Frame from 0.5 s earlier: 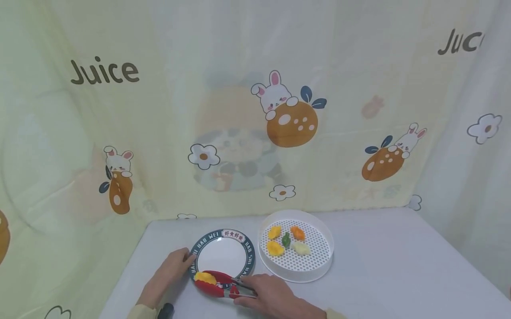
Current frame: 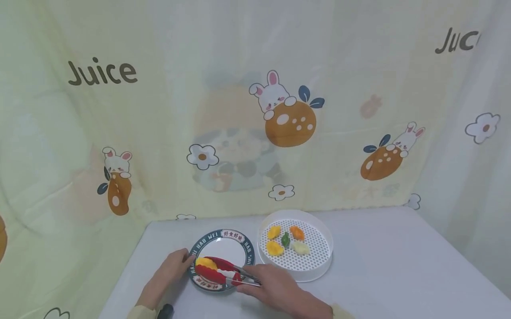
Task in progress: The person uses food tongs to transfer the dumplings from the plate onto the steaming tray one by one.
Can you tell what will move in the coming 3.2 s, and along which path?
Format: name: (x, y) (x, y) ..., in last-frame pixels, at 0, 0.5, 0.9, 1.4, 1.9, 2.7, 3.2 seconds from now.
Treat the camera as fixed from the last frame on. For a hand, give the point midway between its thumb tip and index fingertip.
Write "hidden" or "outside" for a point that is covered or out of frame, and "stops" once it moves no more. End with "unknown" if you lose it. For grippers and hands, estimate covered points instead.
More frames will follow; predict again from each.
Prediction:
red-tipped metal food tongs: (229, 274) (243, 266) (260, 260) (281, 259) (298, 253) (316, 244) (312, 247)
yellow dumpling: (206, 263) (218, 255) (235, 247) (255, 244) (274, 239) (296, 233) (298, 238)
right hand: (247, 278) (259, 270) (274, 265) (294, 263) (310, 259) (328, 250) (324, 252)

